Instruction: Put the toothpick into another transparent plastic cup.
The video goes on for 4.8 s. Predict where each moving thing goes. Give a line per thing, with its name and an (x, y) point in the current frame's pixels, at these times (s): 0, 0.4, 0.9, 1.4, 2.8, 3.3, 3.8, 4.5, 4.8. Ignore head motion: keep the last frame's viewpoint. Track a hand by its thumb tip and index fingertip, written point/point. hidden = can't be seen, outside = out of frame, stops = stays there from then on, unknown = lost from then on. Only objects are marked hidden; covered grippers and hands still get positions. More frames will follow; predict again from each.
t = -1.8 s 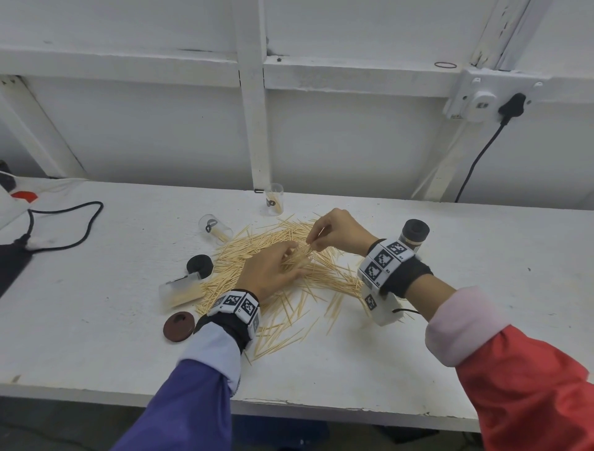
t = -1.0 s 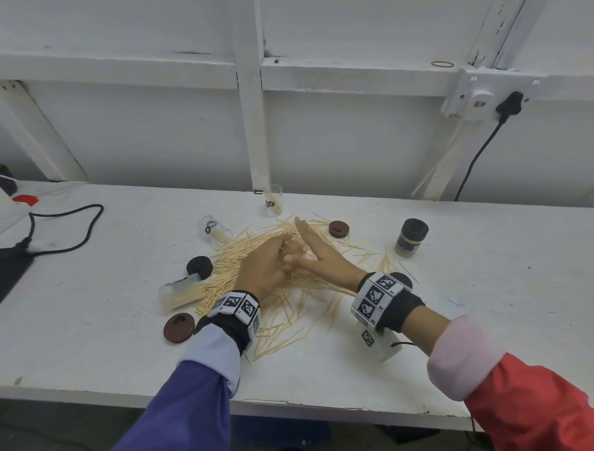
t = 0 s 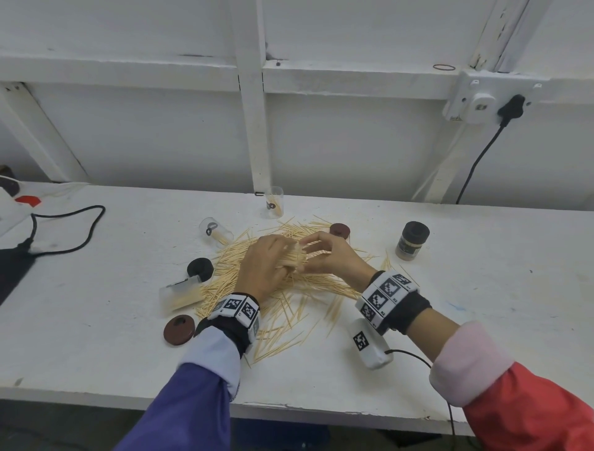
small bunch of toothpicks: hidden hidden hidden (310, 281) (316, 258) (312, 256) (308, 257) stops
left hand: (292, 268)/(292, 243) (294, 267)/(292, 242) (295, 267)/(288, 242) (297, 269)/(290, 247) (279, 266)/(280, 243) (299, 274)/(294, 252) (306, 271)/(297, 250) (304, 277)/(300, 252) (305, 278)/(300, 252)
right hand: (298, 272)/(301, 246) (304, 253)/(304, 241) (300, 296)/(314, 279) (319, 290)/(308, 272) (328, 262)/(331, 269) (329, 269)/(325, 267) (322, 268)/(316, 261) (318, 266)/(308, 240) (316, 261)/(312, 248)

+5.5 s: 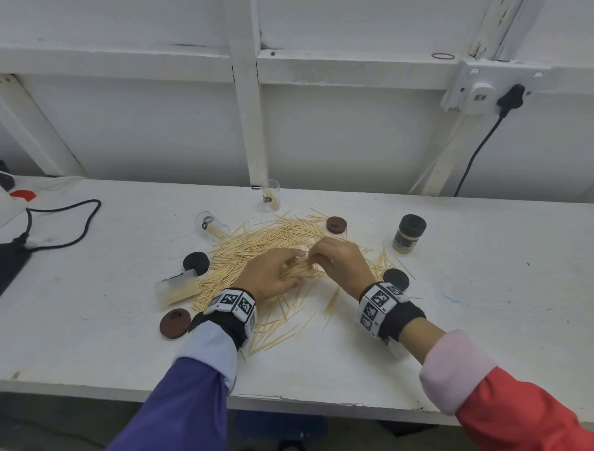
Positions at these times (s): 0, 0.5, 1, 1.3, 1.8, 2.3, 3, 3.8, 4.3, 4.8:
clear plastic cup with toothpicks: (296, 266) (297, 264) (297, 263) (297, 264) (296, 265) (291, 255) (297, 259) (278, 254) stops
left hand: (303, 279)/(302, 254) (304, 277)/(301, 250) (305, 278)/(302, 254) (304, 279)/(300, 254) (307, 277)/(301, 251) (302, 265)/(291, 242) (294, 273)/(294, 235) (281, 261)/(277, 240) stops
right hand: (312, 259)/(312, 259) (321, 264)/(306, 258) (323, 254)/(309, 249) (330, 257)/(304, 238) (333, 258)/(307, 235) (324, 266)/(301, 234) (301, 270)/(298, 248) (302, 283)/(320, 238) (301, 277)/(317, 248) (302, 268)/(305, 247)

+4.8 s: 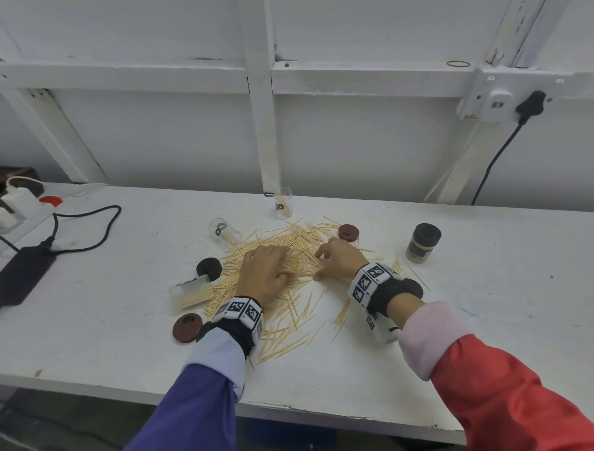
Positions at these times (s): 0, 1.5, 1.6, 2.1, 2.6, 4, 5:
small bunch of toothpicks: hidden (321, 253) (319, 256) (312, 253) (310, 252) (308, 257) (311, 251)
left hand: (292, 269)/(287, 249) (294, 268)/(288, 249) (294, 269)/(288, 248) (295, 269)/(289, 249) (298, 271)/(294, 251) (303, 270)/(294, 250) (309, 272)/(294, 261)
right hand: (313, 276)/(316, 255) (329, 257)/(336, 263) (328, 261)/(335, 266) (320, 259)/(329, 264) (315, 258)/(325, 262) (330, 261)/(324, 263) (325, 253)/(314, 244)

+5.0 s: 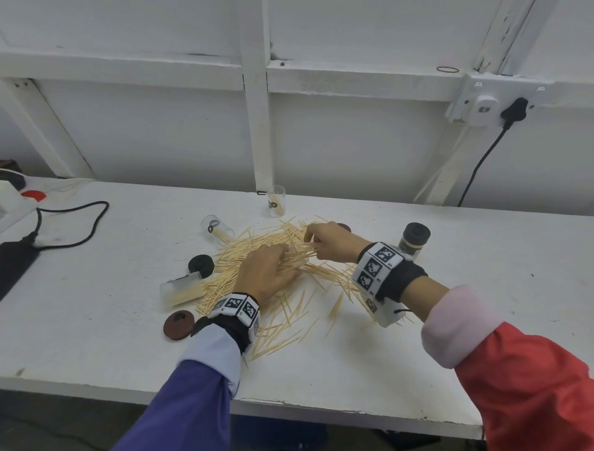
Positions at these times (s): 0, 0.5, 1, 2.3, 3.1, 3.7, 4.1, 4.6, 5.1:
clear plastic cup with toothpicks: (291, 259) (290, 258) (291, 257) (291, 255) (292, 257) (293, 257) (292, 258) (291, 254) (296, 246)
left hand: (302, 269)/(287, 259) (301, 267)/(289, 254) (302, 267)/(288, 258) (303, 266)/(284, 263) (304, 267)/(289, 258) (303, 268)/(291, 253) (303, 268)/(289, 258) (302, 262)/(288, 252) (295, 266)/(286, 230)
right hand: (319, 250)/(308, 242) (314, 257)/(303, 240) (302, 255)/(298, 246) (313, 241)/(307, 237) (303, 248)/(302, 246) (309, 242)/(306, 239) (300, 244)/(289, 231) (304, 254)/(292, 234) (298, 261)/(304, 240)

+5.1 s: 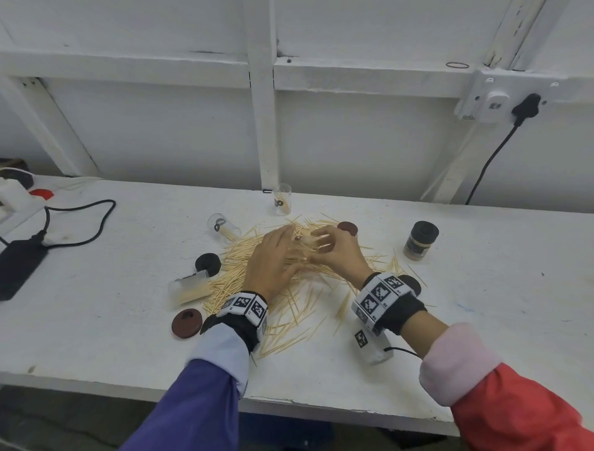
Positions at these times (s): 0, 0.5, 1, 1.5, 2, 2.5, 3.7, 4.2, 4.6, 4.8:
clear plastic cup with toothpicks: (303, 245) (302, 254) (304, 254) (303, 254) (300, 252) (300, 255) (290, 248) (306, 265) stops
small bunch of toothpicks: hidden hidden hidden hidden hidden (322, 273) (322, 252) (316, 252) (317, 256) (317, 258)
left hand: (302, 265)/(293, 228) (297, 267)/(297, 238) (299, 265)/(298, 240) (299, 270)/(295, 233) (296, 265)/(296, 238) (298, 268)/(296, 241) (287, 262)/(286, 235) (312, 277)/(308, 249) (310, 274)/(307, 247) (312, 279)/(311, 252)
right hand: (306, 260)/(311, 238) (303, 267)/(307, 246) (305, 246)/(304, 238) (312, 267)/(311, 242) (321, 252)/(319, 238) (333, 279)/(333, 276) (337, 255)/(342, 264) (328, 261)/(326, 255) stops

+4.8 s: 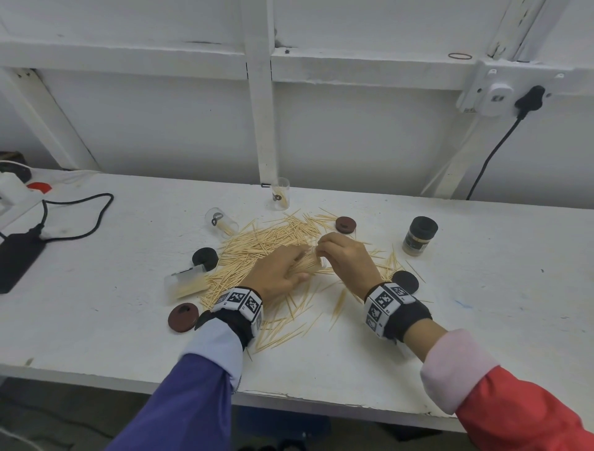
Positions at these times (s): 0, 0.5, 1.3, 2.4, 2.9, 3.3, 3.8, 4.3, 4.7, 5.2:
clear plastic cup with toothpicks: (307, 261) (308, 262) (298, 249) (291, 248) (294, 248) (304, 259) stops
small bunch of toothpicks: hidden hidden hidden (317, 273) (323, 245) (313, 248) (315, 254) (316, 255) (318, 257) (315, 252)
left hand: (309, 274)/(309, 247) (311, 274)/(310, 245) (304, 261)/(294, 235) (296, 258)/(286, 234) (294, 261)/(287, 235) (308, 271)/(304, 243) (310, 273)/(308, 246) (312, 273)/(307, 245) (314, 276)/(311, 249) (313, 272)/(306, 244)
right hand: (323, 254)/(321, 253) (320, 249)/(325, 246) (331, 251)/(317, 229) (331, 267)/(324, 267) (337, 247)/(332, 246) (321, 251)/(320, 249) (320, 253)/(325, 253) (328, 254)/(320, 254) (320, 256)/(328, 253) (331, 251)/(322, 249)

